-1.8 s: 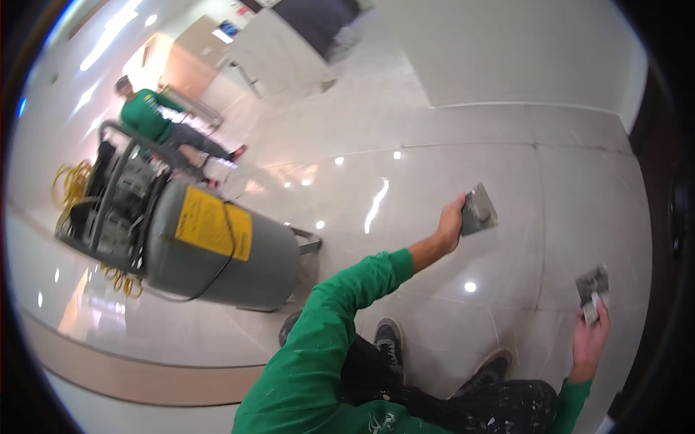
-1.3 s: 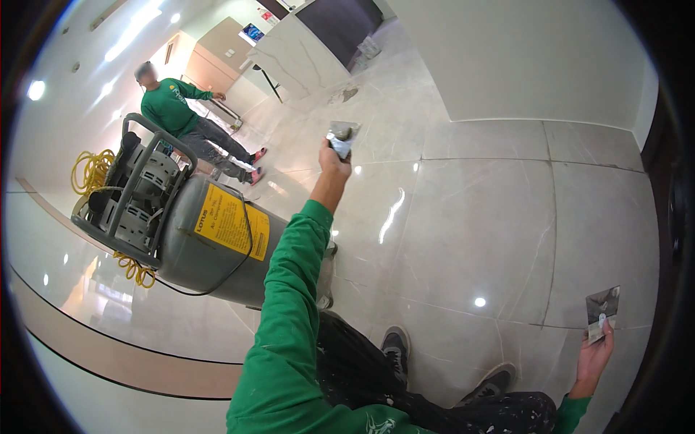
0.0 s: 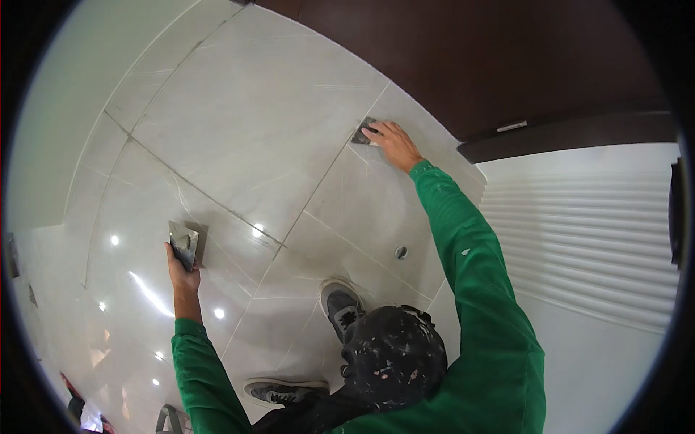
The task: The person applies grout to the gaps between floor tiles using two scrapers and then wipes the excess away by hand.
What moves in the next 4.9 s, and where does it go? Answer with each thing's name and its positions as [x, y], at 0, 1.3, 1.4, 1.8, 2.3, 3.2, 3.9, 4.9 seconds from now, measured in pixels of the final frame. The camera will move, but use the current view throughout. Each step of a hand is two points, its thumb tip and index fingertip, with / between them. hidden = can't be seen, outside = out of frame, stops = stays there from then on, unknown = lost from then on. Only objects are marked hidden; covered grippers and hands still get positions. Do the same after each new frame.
wide flat metal scraper: [184, 244] [187, 248] [192, 243] [188, 234] [159, 283] [78, 273] hidden hidden
flat metal scraper with pale grip: [366, 131] [392, 96] [401, 99] [385, 125] [189, 276] [119, 257] hidden hidden
left hand: [166, 240]/[178, 234] [171, 246]/[184, 239] [174, 244]/[185, 236] [171, 239]/[184, 229] [132, 253]/[160, 234] [62, 332]/[67, 288] unknown
right hand: [389, 139]/[368, 128] [413, 105]/[393, 95] [419, 108]/[399, 98] [390, 139]/[384, 131] [231, 268]/[190, 295] [115, 239]/[118, 239] unknown

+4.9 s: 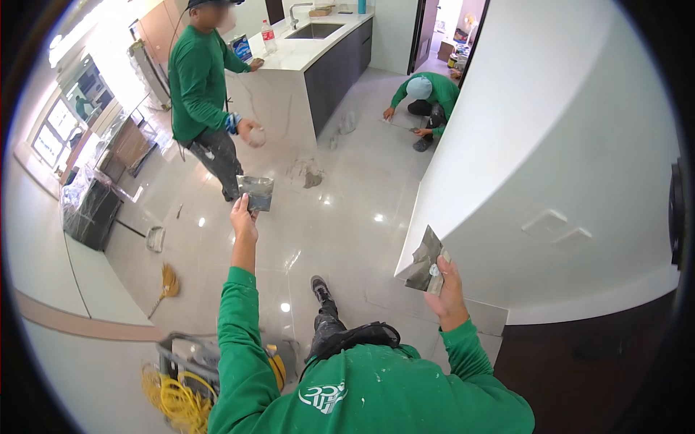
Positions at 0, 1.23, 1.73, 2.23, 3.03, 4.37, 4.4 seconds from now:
wide flat metal scraper: [255, 193] [250, 76] hidden hidden hidden hidden hidden
flat metal scraper with pale grip: [427, 264] [375, 83] [373, 62] [345, 45] [259, 55] [341, 67] [347, 67]
left hand: [244, 195]/[248, 193] [268, 227]/[269, 235] [269, 202]/[266, 203] [272, 171]/[274, 177] [292, 211]/[311, 213] [252, 211]/[254, 221] [254, 207]/[257, 217]
right hand: [441, 257]/[429, 243] [382, 79]/[378, 77] [375, 63]/[372, 63] [345, 39]/[344, 42] [260, 55]/[259, 57] [349, 64]/[344, 63] [354, 63]/[349, 63]

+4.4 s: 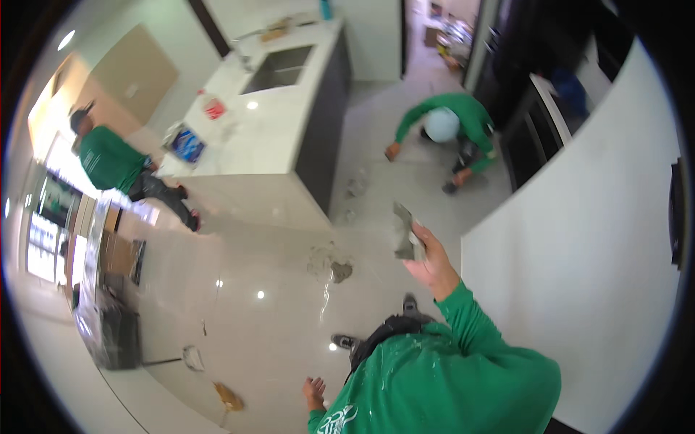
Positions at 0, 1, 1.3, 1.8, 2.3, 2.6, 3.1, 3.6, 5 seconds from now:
flat metal scraper with pale grip: [404, 232] [468, 180] [465, 154] [492, 104] [496, 115] [493, 113] [482, 97] [446, 68] [368, 27]
left hand: [308, 374]/[313, 375] [320, 264]/[322, 270] [332, 257]/[334, 264] [372, 247]/[377, 258] [349, 223]/[352, 234] [378, 223]/[380, 231] [382, 252]/[386, 262] [375, 205]/[385, 218] [281, 40]/[274, 46]
right hand: [416, 223]/[403, 219] [480, 179]/[470, 173] [476, 153]/[466, 149] [498, 102]/[492, 100] [501, 112]/[497, 112] [499, 111]/[494, 111] [487, 95]/[482, 94] [449, 66]/[443, 65] [369, 24]/[367, 27]

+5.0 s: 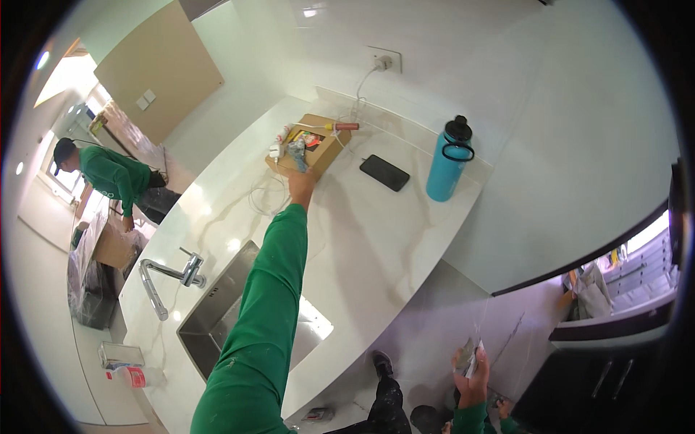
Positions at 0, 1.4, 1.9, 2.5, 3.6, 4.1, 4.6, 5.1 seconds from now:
flat metal scraper with pale grip: [469, 356] hidden hidden hidden outside outside outside outside
tapered putty knife with handle: [298, 156] hidden hidden hidden hidden hidden outside outside

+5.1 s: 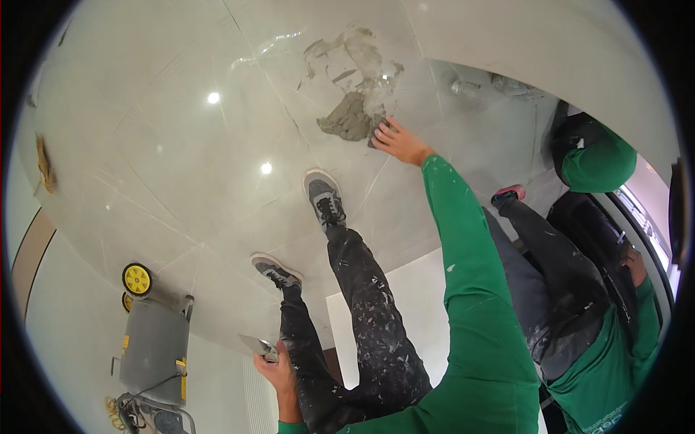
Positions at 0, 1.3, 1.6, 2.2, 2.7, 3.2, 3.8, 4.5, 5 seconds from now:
flat metal scraper with pale grip: [379, 131] outside outside outside outside outside [257, 376] [264, 340] [258, 337]
tapered putty knife with handle: [261, 347] outside outside outside outside outside [295, 399] [271, 388] [258, 386]
left hand: [278, 343]/[270, 343] outside outside outside outside outside [291, 399]/[293, 397] [269, 387]/[271, 385] [259, 385]/[261, 383]
right hand: [390, 146]/[376, 138] outside outside outside outside outside [255, 378]/[255, 375] [266, 339]/[264, 341] [262, 336]/[258, 338]

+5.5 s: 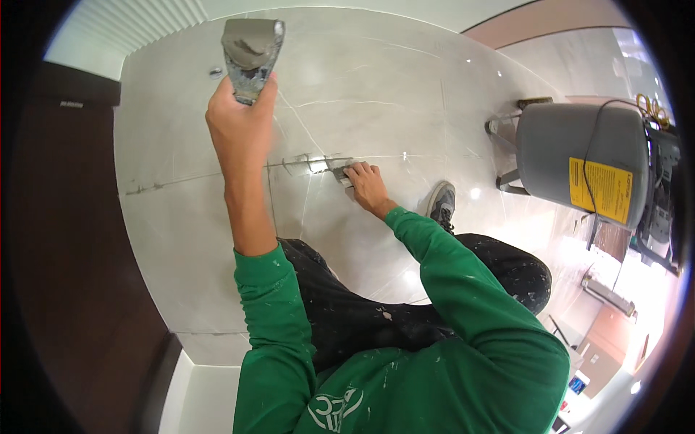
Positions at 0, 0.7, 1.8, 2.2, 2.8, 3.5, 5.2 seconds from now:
flat metal scraper with pale grip: [343, 174] [379, 176] [424, 169] [438, 163] [440, 160] [315, 162] [399, 74]
tapered putty knife with handle: [252, 58] [270, 57] [283, 67] [297, 69] [311, 68] [242, 78] [287, 63]
left hand: [273, 77]/[260, 87] [298, 72]/[281, 79] [306, 86]/[289, 89] [317, 90]/[299, 89] [327, 89]/[309, 90] [261, 94]/[245, 100] [284, 105]/[269, 100]
right hand: [354, 184]/[347, 168] [384, 186]/[376, 169] [431, 180]/[422, 165] [443, 176]/[435, 161] [435, 173]/[438, 161] [311, 176]/[320, 164] [419, 94]/[385, 89]

